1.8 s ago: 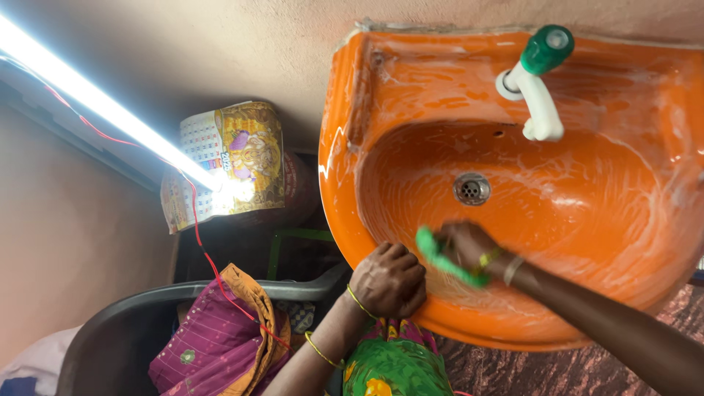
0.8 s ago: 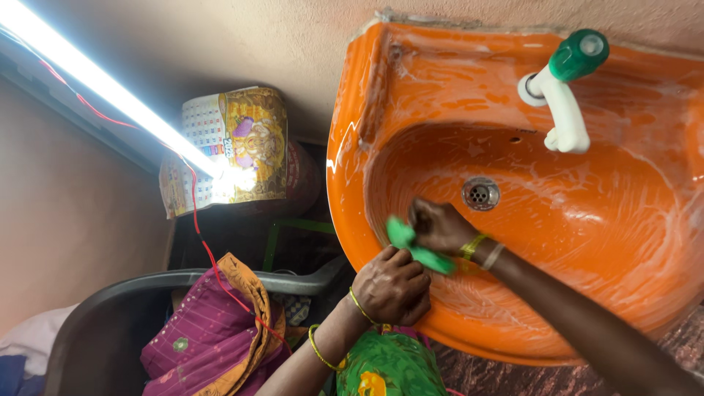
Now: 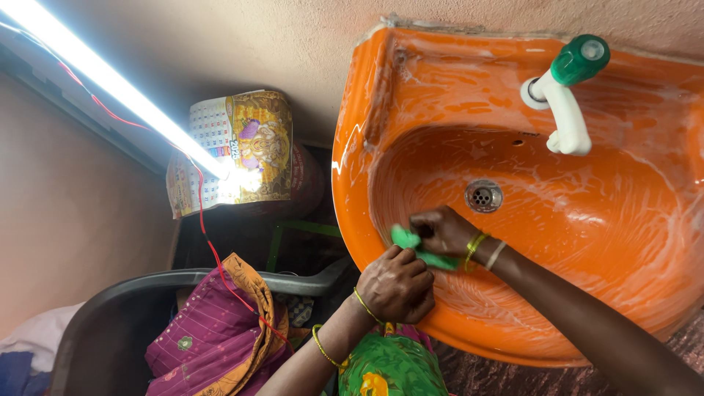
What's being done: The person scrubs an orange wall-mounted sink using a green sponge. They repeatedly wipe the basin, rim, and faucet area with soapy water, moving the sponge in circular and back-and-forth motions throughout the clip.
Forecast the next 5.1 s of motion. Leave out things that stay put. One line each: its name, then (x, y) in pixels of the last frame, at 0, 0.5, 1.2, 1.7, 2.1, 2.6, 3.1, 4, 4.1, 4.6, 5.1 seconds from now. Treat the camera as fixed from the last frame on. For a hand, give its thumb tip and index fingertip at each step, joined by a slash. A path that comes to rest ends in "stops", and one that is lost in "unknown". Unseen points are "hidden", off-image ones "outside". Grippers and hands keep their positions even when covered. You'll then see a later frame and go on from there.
green sponge: (417, 246) (386, 198) (352, 157) (348, 130) (347, 121) (345, 137) (355, 73) (347, 66) (347, 67) (339, 103) (332, 199)
right hand: (412, 225)/(416, 220) (399, 211)/(396, 197) (375, 178)/(340, 165) (365, 159)/(340, 134) (353, 142)/(344, 128) (346, 140)/(343, 122) (351, 95)/(358, 79) (344, 86)/(357, 72) (348, 83)/(357, 72) (349, 92)/(354, 85) (348, 195)/(328, 190)

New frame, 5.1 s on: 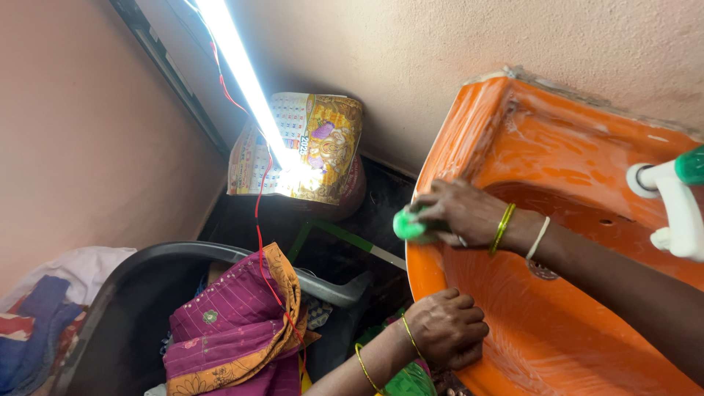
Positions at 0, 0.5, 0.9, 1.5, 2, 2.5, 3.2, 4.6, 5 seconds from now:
green sponge: (409, 225) (407, 209) (428, 225) (493, 174) (504, 169) (496, 152) (496, 140) (490, 150) (494, 144)
left hand: (476, 348)/(467, 337) (475, 347)/(467, 336) (474, 345)/(466, 333) (473, 346)/(465, 335) (475, 346)/(467, 334) (476, 344)/(466, 334) (471, 347)/(471, 333) (473, 267)/(473, 265) (474, 263)/(473, 262)
right hand: (427, 227)/(407, 216) (422, 235)/(413, 215) (457, 237)/(433, 212) (506, 200)/(501, 172) (521, 189)/(519, 170) (516, 163)/(509, 144) (502, 164)/(501, 141) (503, 164)/(499, 146) (504, 161)/(500, 141)

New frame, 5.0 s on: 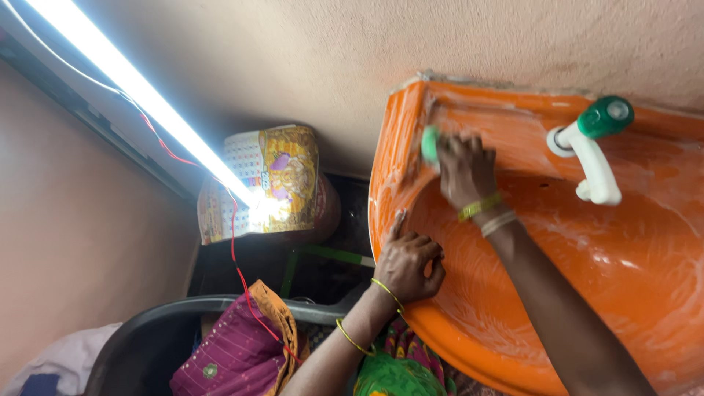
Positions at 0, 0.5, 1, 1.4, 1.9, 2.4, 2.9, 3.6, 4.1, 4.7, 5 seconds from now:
green sponge: (431, 145) (499, 158) (536, 126) (529, 126) (487, 150) (451, 130) (432, 127) (527, 163) (565, 179) (624, 182) (614, 171)
left hand: (437, 260)/(437, 259) (436, 263)/(436, 261) (438, 262)/(437, 261) (435, 262)/(435, 260) (433, 261)/(433, 258) (433, 263)/(436, 254) (435, 261)/(437, 253) (439, 271)/(441, 240) (444, 267)/(445, 216) (521, 183)/(521, 155) (518, 181)/(521, 154)
right hand: (444, 158)/(435, 141) (502, 183)/(508, 148) (515, 151)/(537, 134) (512, 147)/(528, 131) (494, 173)/(499, 141) (459, 148)/(451, 133) (446, 153)/(434, 135) (513, 195)/(517, 159) (561, 202)/(574, 166) (603, 204)/(622, 174) (599, 193)/(615, 164)

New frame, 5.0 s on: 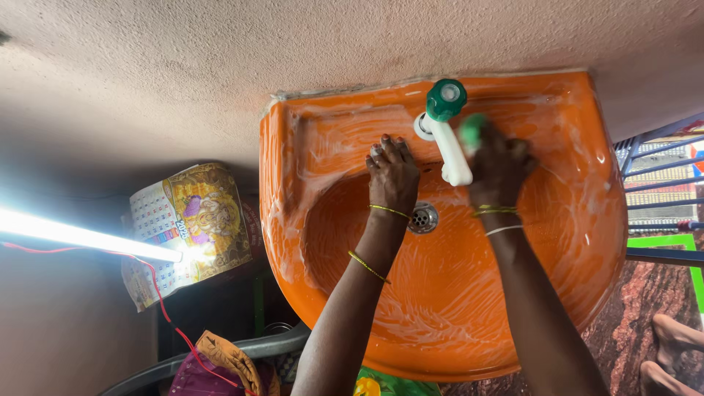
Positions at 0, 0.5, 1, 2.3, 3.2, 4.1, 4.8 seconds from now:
green sponge: (472, 131) (471, 122) (470, 114) (485, 119) (421, 147) (308, 228) (344, 250)
left hand: (400, 165)/(394, 138) (401, 161)/(402, 135) (402, 163)/(403, 133) (401, 161)/(408, 132) (404, 191)/(400, 150) (347, 287)/(351, 279) (348, 290)/(347, 284)
right hand: (468, 154)/(470, 124) (472, 141)/(471, 124) (485, 138)/(487, 122) (496, 140)/(497, 127) (446, 166)/(448, 160) (317, 236)/(307, 221) (353, 246)/(347, 238)

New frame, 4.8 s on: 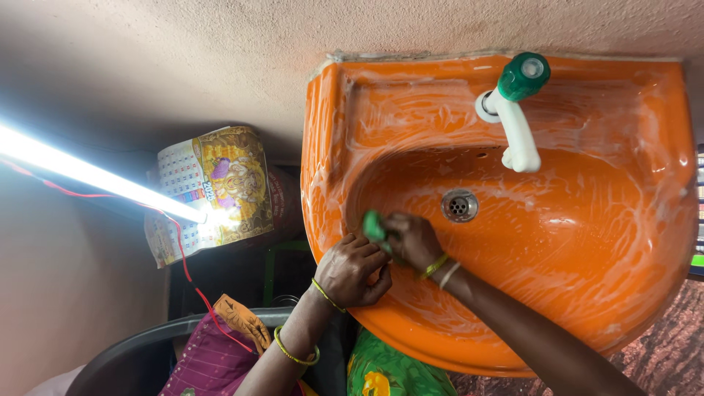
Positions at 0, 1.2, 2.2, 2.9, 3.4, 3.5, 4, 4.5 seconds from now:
green sponge: (376, 230) (386, 239) (451, 164) (447, 163) (492, 157) (553, 146) (488, 142) (567, 109)
left hand: (384, 271)/(384, 264) (384, 270)/(384, 260) (385, 268)/(386, 262) (384, 268)/(385, 258) (434, 200)/(440, 163) (427, 171)/(432, 135) (430, 153)/(428, 123) (445, 153)/(474, 118)
right hand: (386, 228)/(381, 218) (403, 225)/(404, 230) (436, 176)/(450, 163) (453, 174)/(466, 161) (499, 162)/(522, 151) (530, 157)/(550, 139) (511, 153)/(528, 129) (548, 128)/(553, 114)

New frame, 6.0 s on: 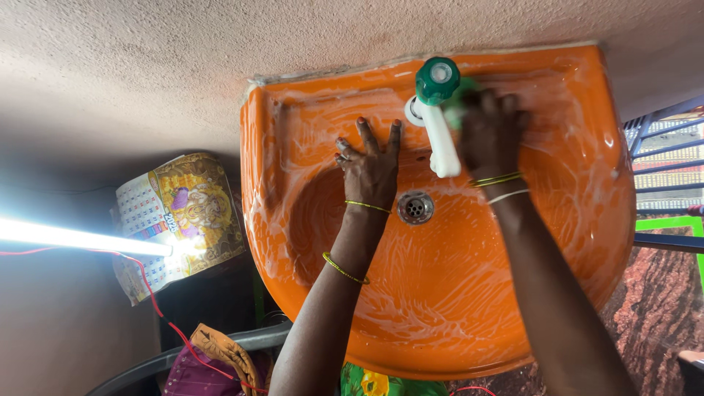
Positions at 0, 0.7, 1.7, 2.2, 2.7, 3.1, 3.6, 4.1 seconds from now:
green sponge: (461, 100) (496, 90) (549, 123) (514, 109) (494, 93) (459, 118) (356, 129) (354, 108)
left hand: (380, 155)/(394, 120) (379, 156)/(394, 119) (380, 156)/(395, 119) (379, 157)/(394, 120) (380, 157)/(393, 121) (360, 166)/(365, 134) (317, 192)/(323, 157) (307, 221)/(318, 176)
right hand: (469, 119)/(472, 104) (494, 114)/(492, 92) (554, 144)/(561, 129) (503, 138)/(511, 110) (481, 120)/(481, 96) (438, 150)/(455, 120) (375, 159)/(368, 122) (364, 141)/(362, 102)

